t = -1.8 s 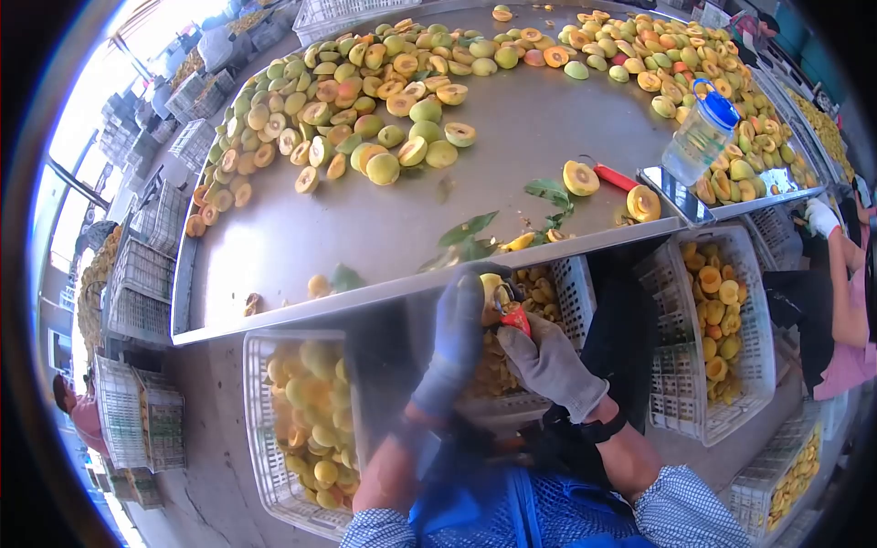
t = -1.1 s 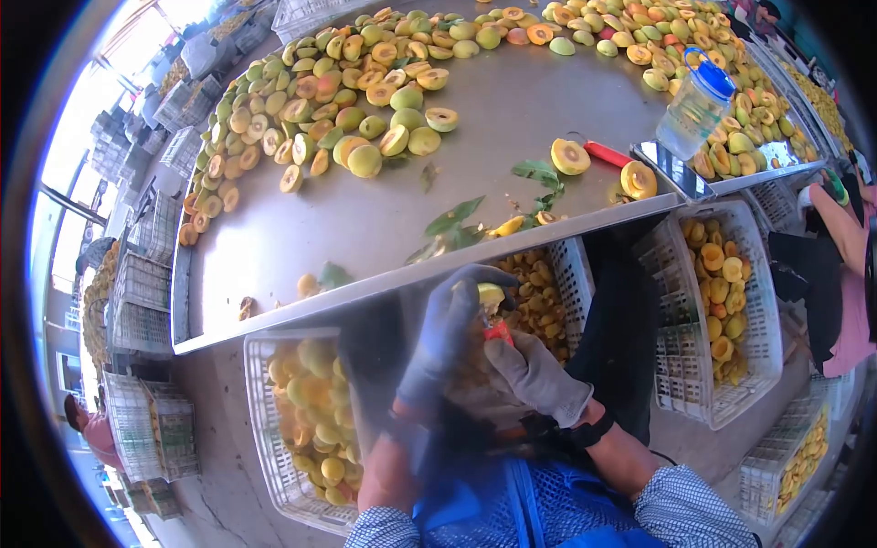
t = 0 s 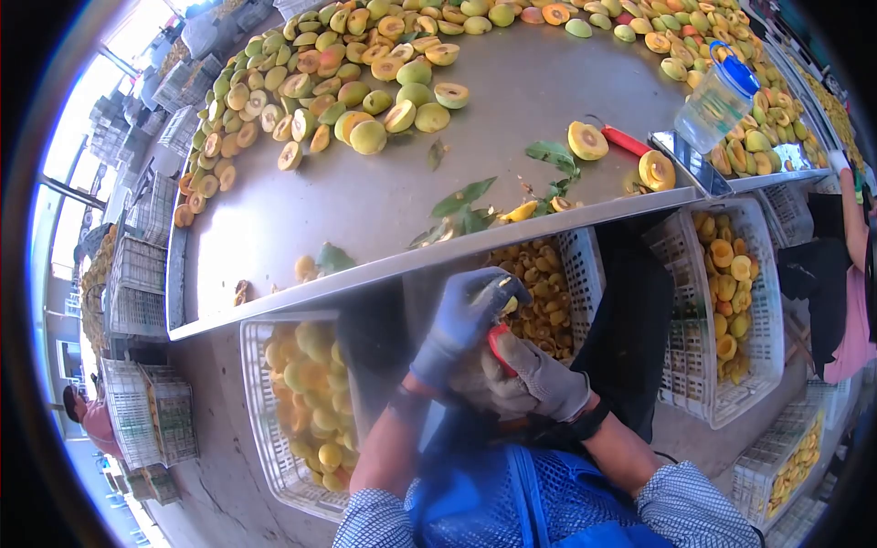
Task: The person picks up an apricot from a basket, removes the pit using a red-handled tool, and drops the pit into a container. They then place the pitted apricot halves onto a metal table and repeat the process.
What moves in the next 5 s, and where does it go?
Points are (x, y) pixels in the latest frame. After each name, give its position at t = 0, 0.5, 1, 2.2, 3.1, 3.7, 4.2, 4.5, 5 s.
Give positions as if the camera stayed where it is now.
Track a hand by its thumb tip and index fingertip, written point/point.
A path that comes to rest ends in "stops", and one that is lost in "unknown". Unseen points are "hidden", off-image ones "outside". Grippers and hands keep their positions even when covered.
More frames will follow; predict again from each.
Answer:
red-handled pitting tool: (499, 342) (503, 355) (511, 331) (533, 335) (528, 353) (518, 350) (505, 339) stops
apricot half: (506, 297) (509, 315) hidden hidden hidden hidden hidden hidden hidden
apricot half: (586, 141) (586, 141) (586, 141) (493, 311) (494, 330) (483, 319) (482, 320) (483, 322) (490, 318)
left hand: (511, 282)/(520, 294) (487, 284)/(529, 309) (338, 339)/(327, 323) (474, 292)/(483, 280) (508, 321)/(509, 304) (496, 319)/(494, 307) (460, 305)/(465, 296) (464, 301)/(467, 290) (477, 297)/(490, 293)
right hand: (509, 329)/(499, 373) (517, 354)/(505, 391) (517, 331)/(513, 363) (543, 334)/(513, 363) (549, 344)/(528, 386) (533, 339)/(511, 373) (498, 354)/(497, 344) (499, 351)/(500, 344) (499, 348)/(503, 350)

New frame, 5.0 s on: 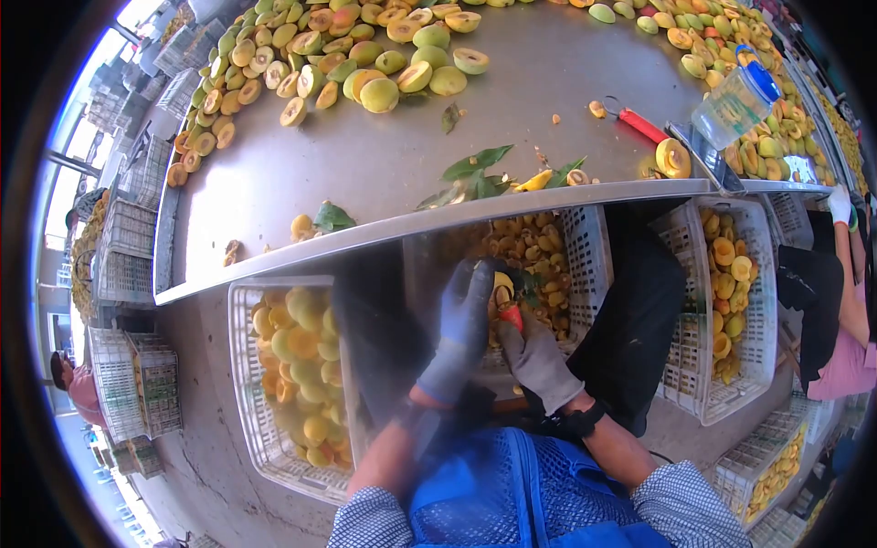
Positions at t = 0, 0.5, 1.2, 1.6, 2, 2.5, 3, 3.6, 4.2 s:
red-handled pitting tool: (508, 314) (508, 313) (502, 314) (518, 300) (511, 314) (506, 322) (503, 320) (499, 329) (508, 333)
left hand: (486, 267)/(499, 264) (486, 266)/(501, 266) (489, 264)/(496, 263) (470, 270)/(480, 273) (475, 277)/(476, 266) (482, 277)/(485, 273) (475, 277)/(496, 272) (498, 278)/(513, 283) (510, 284)/(514, 291)
right hand: (503, 323)/(505, 326) (499, 324)/(493, 327) (492, 324)/(489, 327) (505, 315)/(503, 316) (501, 328)/(502, 320) (497, 332)/(497, 325) (493, 328)/(497, 327) (484, 341)/(479, 339) (490, 337)/(480, 366)

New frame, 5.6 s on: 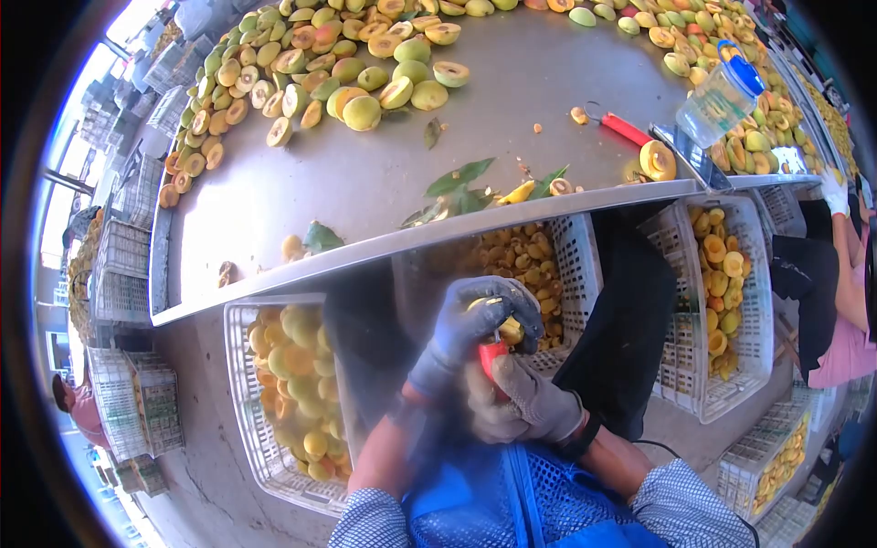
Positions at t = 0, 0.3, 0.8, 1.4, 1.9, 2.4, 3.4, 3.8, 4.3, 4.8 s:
red-handled pitting tool: (493, 358) (488, 350) (501, 319) (489, 303) (471, 292) (470, 306) (487, 318) (486, 320) (483, 324) (472, 336)
apricot half: (500, 319) (487, 307) hidden hidden hidden hidden hidden hidden hidden hidden
apricot half: (362, 114) (362, 114) (362, 114) (352, 204) (447, 269) (460, 276) (467, 293) (471, 294) (460, 293) (452, 301)
left hand: (499, 305)/(527, 313) (453, 277)/(503, 289) (312, 207)/(298, 179) (313, 185)/(353, 164) (416, 240)/(455, 238) (449, 242)/(473, 260) (453, 267)/(466, 255) (458, 275)/(482, 256) (475, 278)/(483, 275) (478, 285)/(484, 285)
right hand: (502, 357)/(492, 401) (487, 367)/(484, 393) (497, 335)/(498, 359) (482, 311)/(480, 325) (459, 311)/(463, 296) (451, 327)/(450, 318) (474, 333)/(469, 330) (473, 329)/(465, 338) (471, 339)/(466, 363) (456, 353)/(450, 387)

